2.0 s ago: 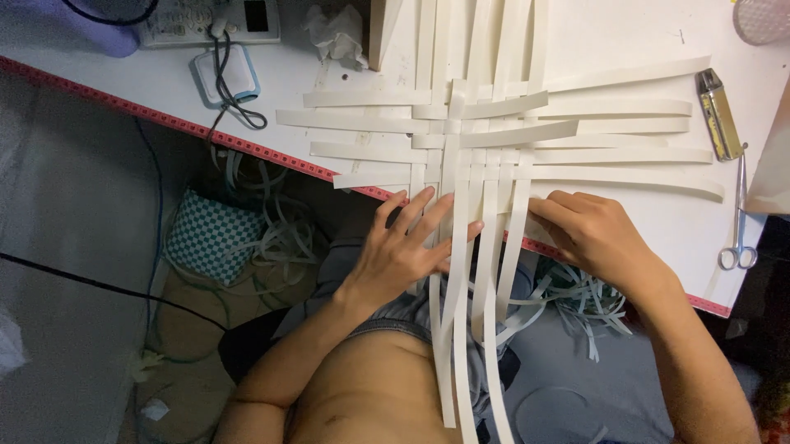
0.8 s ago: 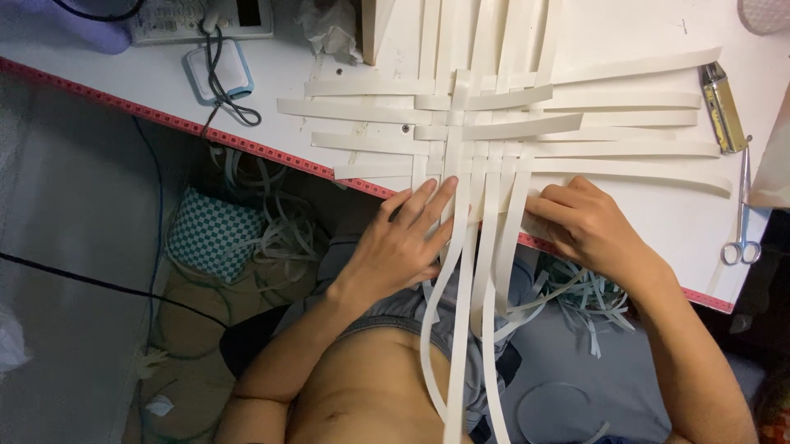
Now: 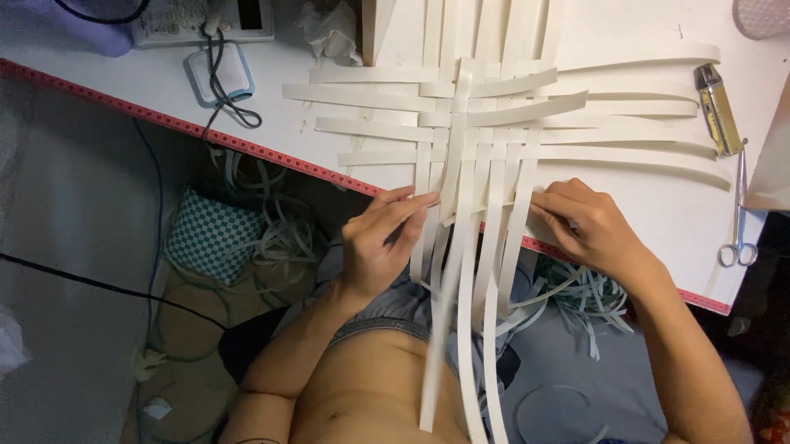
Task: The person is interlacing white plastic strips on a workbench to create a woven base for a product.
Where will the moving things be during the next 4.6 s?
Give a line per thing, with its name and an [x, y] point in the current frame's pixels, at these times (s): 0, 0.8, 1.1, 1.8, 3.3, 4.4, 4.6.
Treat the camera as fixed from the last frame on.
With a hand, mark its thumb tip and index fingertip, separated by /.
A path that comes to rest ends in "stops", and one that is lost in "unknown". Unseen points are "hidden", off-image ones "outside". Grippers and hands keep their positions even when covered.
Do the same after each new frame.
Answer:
single white plastic strip: [494, 207] [486, 225] [486, 218] [485, 200] [498, 209] [469, 195] [463, 193]
left hand: [427, 218]/[433, 199] [439, 232]/[428, 207] [401, 220]/[426, 208] [421, 228]/[421, 199] [385, 187]/[386, 175] [302, 163]/[298, 175] [294, 156]/[291, 167]
right hand: [539, 210]/[525, 203] [526, 244]/[511, 228] [523, 241]/[513, 216] [522, 223]/[531, 215] [536, 213]/[558, 240] [636, 220]/[639, 245] [632, 201]/[657, 227]

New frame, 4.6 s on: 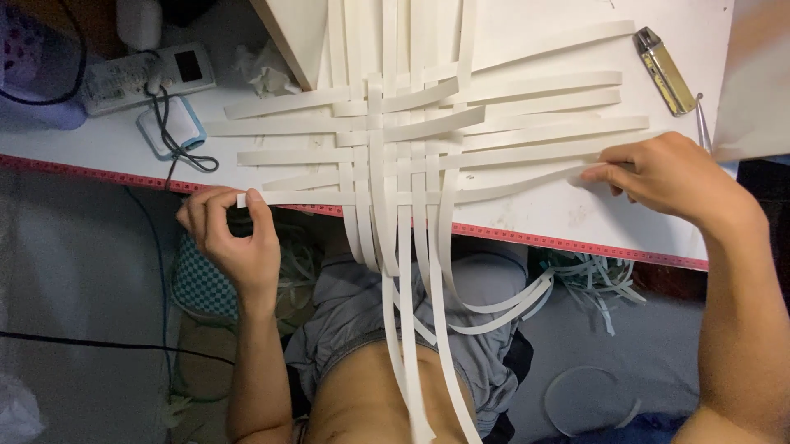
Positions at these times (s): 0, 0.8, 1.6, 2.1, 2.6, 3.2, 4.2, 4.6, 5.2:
woven lattice of white plastic strips: [397, 138] [397, 138] [392, 126] [435, 123] [432, 122] [417, 121] [407, 120] [409, 115] [413, 113]
single white plastic strip: [420, 197] [433, 204] [435, 212] [451, 205] [456, 206] [454, 198] [453, 179] [452, 170] [454, 165]
left hand: [248, 191]/[247, 202] [249, 189]/[249, 199] [245, 199]/[231, 190] [371, 215]/[370, 179] [372, 213]/[366, 170] [381, 215]/[373, 170] [442, 211]/[456, 172] [440, 206]/[462, 175] [438, 209]/[463, 181]
right hand: [591, 175]/[621, 197] [477, 396]/[445, 372] [450, 244]/[427, 177] [502, 229]/[483, 170] [528, 186]/[529, 154] [471, 201]/[465, 170] [476, 212]/[488, 166] [475, 214]/[470, 173] [478, 198]/[473, 160]

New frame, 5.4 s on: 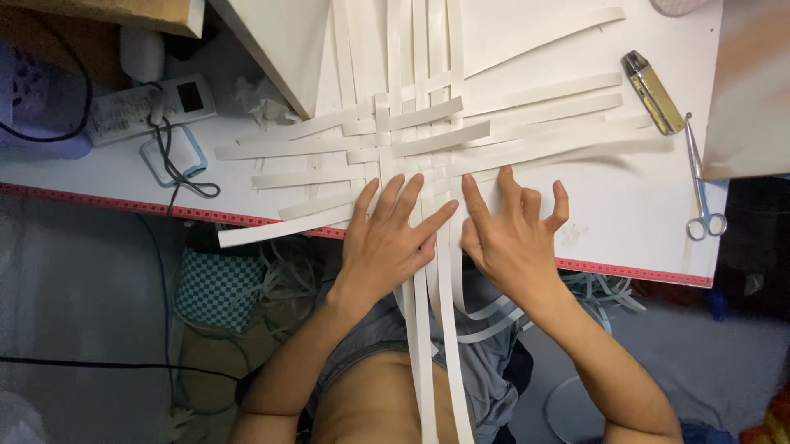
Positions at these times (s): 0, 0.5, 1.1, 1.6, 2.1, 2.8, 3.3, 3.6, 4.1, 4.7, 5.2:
woven lattice of white plastic strips: [407, 142] [407, 140] [404, 141] [398, 142] [395, 142] [391, 141] [419, 142] [443, 133] [442, 132] [479, 154] [476, 154]
single white plastic strip: [449, 184] [448, 183] [443, 182] [440, 185] [438, 187] [435, 181] [462, 183] [480, 183] [484, 179] [510, 206] [510, 206]
left hand: [434, 230]/[455, 205] [437, 230]/[457, 202] [436, 231]/[454, 204] [435, 231]/[452, 200] [416, 224]/[433, 205] [380, 170]/[364, 127] [404, 167]/[395, 118] [423, 148]/[425, 101] [421, 145]/[426, 97] [453, 162]/[459, 114] [448, 156]/[444, 105]
right hand: [473, 218]/[466, 179] [482, 202]/[475, 178] [457, 176]/[446, 156] [454, 186]/[436, 146] [441, 146]/[418, 115] [435, 147]/[418, 112] [453, 139]/[449, 93] [476, 136]/[484, 87] [491, 115]/[497, 67] [527, 146]/[539, 101] [530, 146]/[538, 120]

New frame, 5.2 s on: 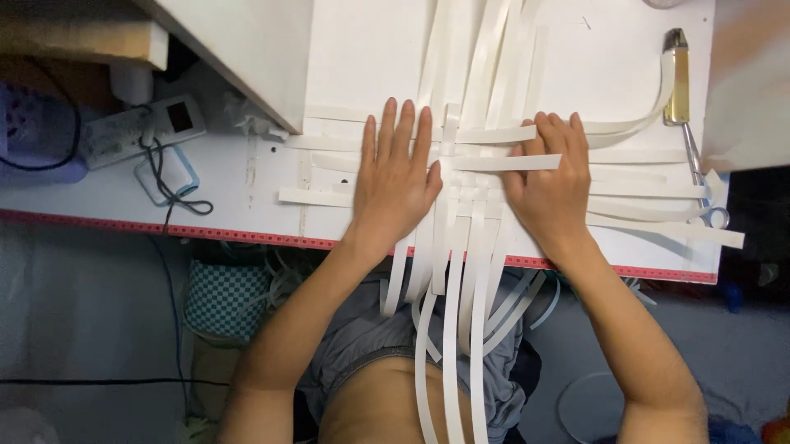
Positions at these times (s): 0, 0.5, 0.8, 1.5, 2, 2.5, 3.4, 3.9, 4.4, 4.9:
woven lattice of white plastic strips: [464, 160] [449, 129] [462, 131] [478, 141] stops
single white plastic strip: [500, 211] [489, 174] [498, 185] [516, 194] [516, 195] [515, 198] [515, 201] [518, 198] stops
left hand: [435, 163]/[428, 113] [421, 130]/[402, 82] [434, 127]/[423, 75] [443, 139]/[434, 88] stops
right hand: [518, 150]/[525, 123] [495, 103]/[497, 83] [513, 121]/[524, 87] [537, 131]/[545, 98] [543, 130]/[556, 102] [546, 149]/[544, 130] [543, 159]/[538, 153] [549, 156]/[544, 170] [552, 161]/[547, 151] [564, 162]/[556, 155]

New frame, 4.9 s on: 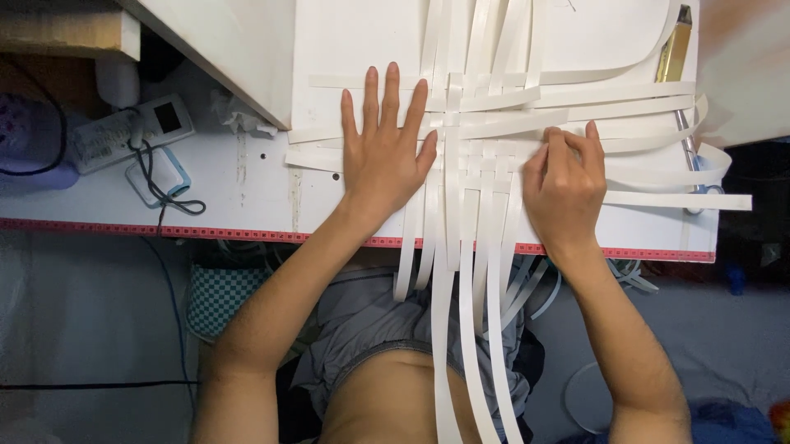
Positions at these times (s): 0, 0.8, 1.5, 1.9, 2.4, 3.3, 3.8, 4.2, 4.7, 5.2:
single white plastic strip: [511, 185] [511, 186] [519, 186] [516, 186] [512, 191] [517, 189] [517, 188] [518, 187] [528, 186] [528, 190]
left hand: [435, 131]/[423, 79] [490, 156]/[511, 112] [513, 180]/[514, 133] [497, 178]/[501, 157] [479, 210]/[493, 180] [508, 171]/[510, 117] [508, 172]/[514, 118] [507, 177]/[513, 122] [508, 176]/[510, 122] [491, 162]/[504, 136]
right hand: [552, 145]/[545, 138] [545, 142]/[543, 142] [552, 132]/[548, 144] [542, 144]/[545, 137] [540, 149]/[541, 124] [559, 137]/[553, 117] [567, 135]/[569, 116] [547, 154]/[556, 120] [557, 207]/[563, 183] [555, 220]/[545, 191]

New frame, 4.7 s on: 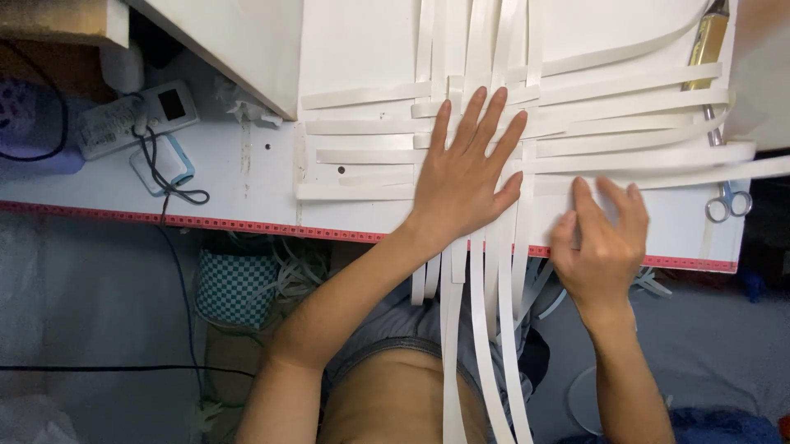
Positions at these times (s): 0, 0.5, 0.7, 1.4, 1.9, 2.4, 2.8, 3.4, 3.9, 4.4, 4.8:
single white plastic strip: [541, 185] [540, 191] [601, 196] [498, 191] [498, 192] [495, 185] [519, 188] stops
left hand: [519, 175]/[525, 117] [502, 160]/[517, 133] [467, 156]/[479, 122] [406, 225]/[395, 187] [390, 212]/[370, 171] [477, 147]/[469, 91] [487, 144]/[491, 81] [499, 124]/[496, 72] [437, 123]/[426, 77] [441, 125]/[432, 85] [451, 123]/[431, 90]
right hand: [570, 209]/[577, 184] [568, 223]/[558, 192] [511, 184]/[515, 149] [511, 162]/[538, 116] [511, 162]/[540, 117] [508, 158]/[540, 110] [533, 109]/[557, 62] [551, 108]/[559, 87] [552, 105]/[555, 88] [554, 105]/[553, 104] [516, 120]/[528, 95]

